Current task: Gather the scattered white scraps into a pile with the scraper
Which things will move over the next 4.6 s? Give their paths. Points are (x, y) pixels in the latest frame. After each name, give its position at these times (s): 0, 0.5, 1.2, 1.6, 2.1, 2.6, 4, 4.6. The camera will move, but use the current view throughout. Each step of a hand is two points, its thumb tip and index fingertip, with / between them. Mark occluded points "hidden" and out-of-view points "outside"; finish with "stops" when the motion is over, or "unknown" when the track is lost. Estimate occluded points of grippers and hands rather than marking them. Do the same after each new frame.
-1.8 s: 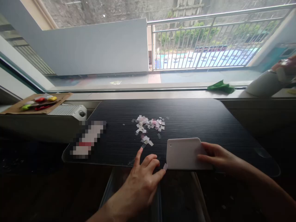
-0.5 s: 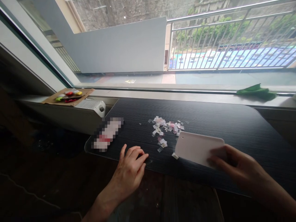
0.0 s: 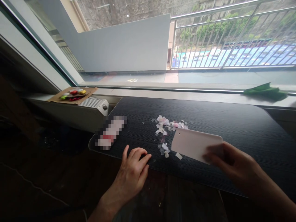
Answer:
white plastic scraper: (196, 146) (189, 149) (192, 145) (221, 157) (225, 150) (217, 164) (210, 159) (202, 143)
small white scrap: (179, 156) (179, 156) (179, 156) (179, 156) (179, 156) (202, 183) hidden hidden
small white scrap: hidden hidden (178, 156) (178, 156) (178, 156) (178, 156) (192, 177) (192, 180)
right hand: (207, 155)/(204, 152) (202, 157)/(200, 156) (203, 154)/(202, 152) (232, 166)/(232, 164) (237, 160)/(236, 158) (229, 168)/(226, 168) (223, 165)/(218, 163) (213, 152)/(212, 151)

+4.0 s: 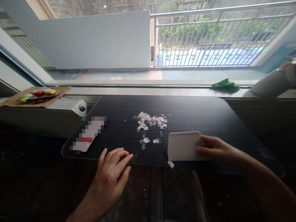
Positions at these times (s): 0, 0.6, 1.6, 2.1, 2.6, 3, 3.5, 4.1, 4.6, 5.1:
white plastic scraper: (186, 146) (179, 133) (195, 149) (195, 153) (183, 149) (175, 145) (168, 152) (171, 134) (174, 139) (187, 142)
left hand: (125, 165)/(133, 157) (125, 166)/(134, 157) (126, 167)/(134, 157) (127, 166)/(135, 157) (126, 167)/(135, 158) (126, 167)/(136, 158) (127, 167)/(136, 158) (126, 168)/(135, 158) (129, 163)/(137, 155) (149, 161)/(157, 154)
right hand: (195, 149)/(193, 149) (187, 139)/(187, 138) (204, 154)/(204, 153) (206, 157)/(204, 157) unknown

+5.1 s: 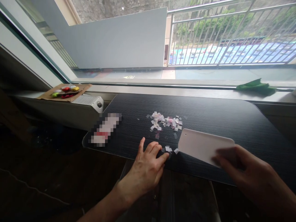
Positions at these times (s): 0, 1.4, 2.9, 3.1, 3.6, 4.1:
white plastic scraper: (205, 147) (229, 148) (208, 147) (195, 144) (206, 144) hidden
left hand: (161, 163)/(170, 156) (148, 167)/(158, 158) (142, 168)/(151, 158) (143, 167)/(152, 157) (154, 165)/(161, 156) (174, 163)/(179, 157)
right hand: (213, 156)/(214, 155) (243, 158)/(240, 155) (215, 155)/(214, 153) (207, 152)/(206, 151) (215, 152)/(213, 151) unknown

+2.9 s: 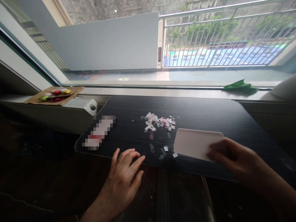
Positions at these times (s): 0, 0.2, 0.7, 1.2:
white plastic scraper: (199, 145) (187, 142) (197, 141) hidden
left hand: (137, 169)/(146, 159) (138, 168)/(147, 158) (148, 165)/(155, 156) (168, 162)/(173, 156)
right hand: (205, 151)/(205, 150) (198, 149)/(197, 148) (205, 149)/(204, 148) unknown

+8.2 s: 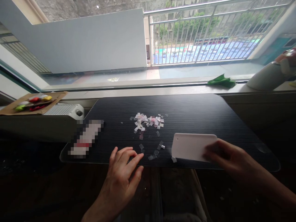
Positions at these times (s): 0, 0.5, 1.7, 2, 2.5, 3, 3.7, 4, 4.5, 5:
white plastic scraper: (194, 147) (196, 151) (192, 129) (192, 145) (197, 143) (193, 154) (170, 154) (172, 148) (162, 158) (200, 150)
left hand: (137, 165)/(144, 156) (136, 168)/(143, 158) (135, 167)/(142, 158) (133, 169)/(139, 159) (134, 168)/(140, 158) (135, 167)/(141, 158) (131, 168)/(137, 159) (128, 170)/(134, 160) stops
right hand: (202, 152)/(202, 151) (205, 154)/(206, 155) (198, 137)/(199, 136) (199, 147)/(201, 147) (207, 151)/(206, 150) (204, 156)/(203, 157) (178, 159)/(179, 162) (177, 157)/(178, 156) (170, 164)/(170, 165) (203, 167)/(199, 156)

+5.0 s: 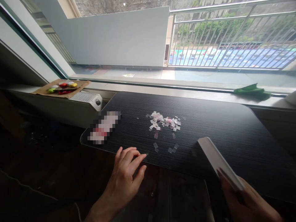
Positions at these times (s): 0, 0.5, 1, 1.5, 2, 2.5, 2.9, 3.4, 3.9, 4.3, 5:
white plastic scraper: (219, 163) (173, 152) (168, 160) (188, 156) (185, 151) (181, 153) (176, 163) (178, 148) (173, 149) (174, 150) (174, 140)
left hand: (140, 164)/(147, 157) (136, 164)/(143, 157) (135, 164)/(141, 154) (137, 165)/(144, 156) (137, 165)/(144, 156) (137, 166)/(143, 157) (136, 166)/(142, 156) stops
right hand: (221, 182)/(218, 168) (182, 168)/(175, 156) (181, 170)/(173, 159) (195, 164)/(195, 162) (192, 159)/(192, 155) (190, 159)/(189, 156) (188, 168)/(186, 165) (188, 152)/(188, 148) (182, 150)/(182, 150) (183, 153)/(183, 153) (181, 147)/(180, 144)

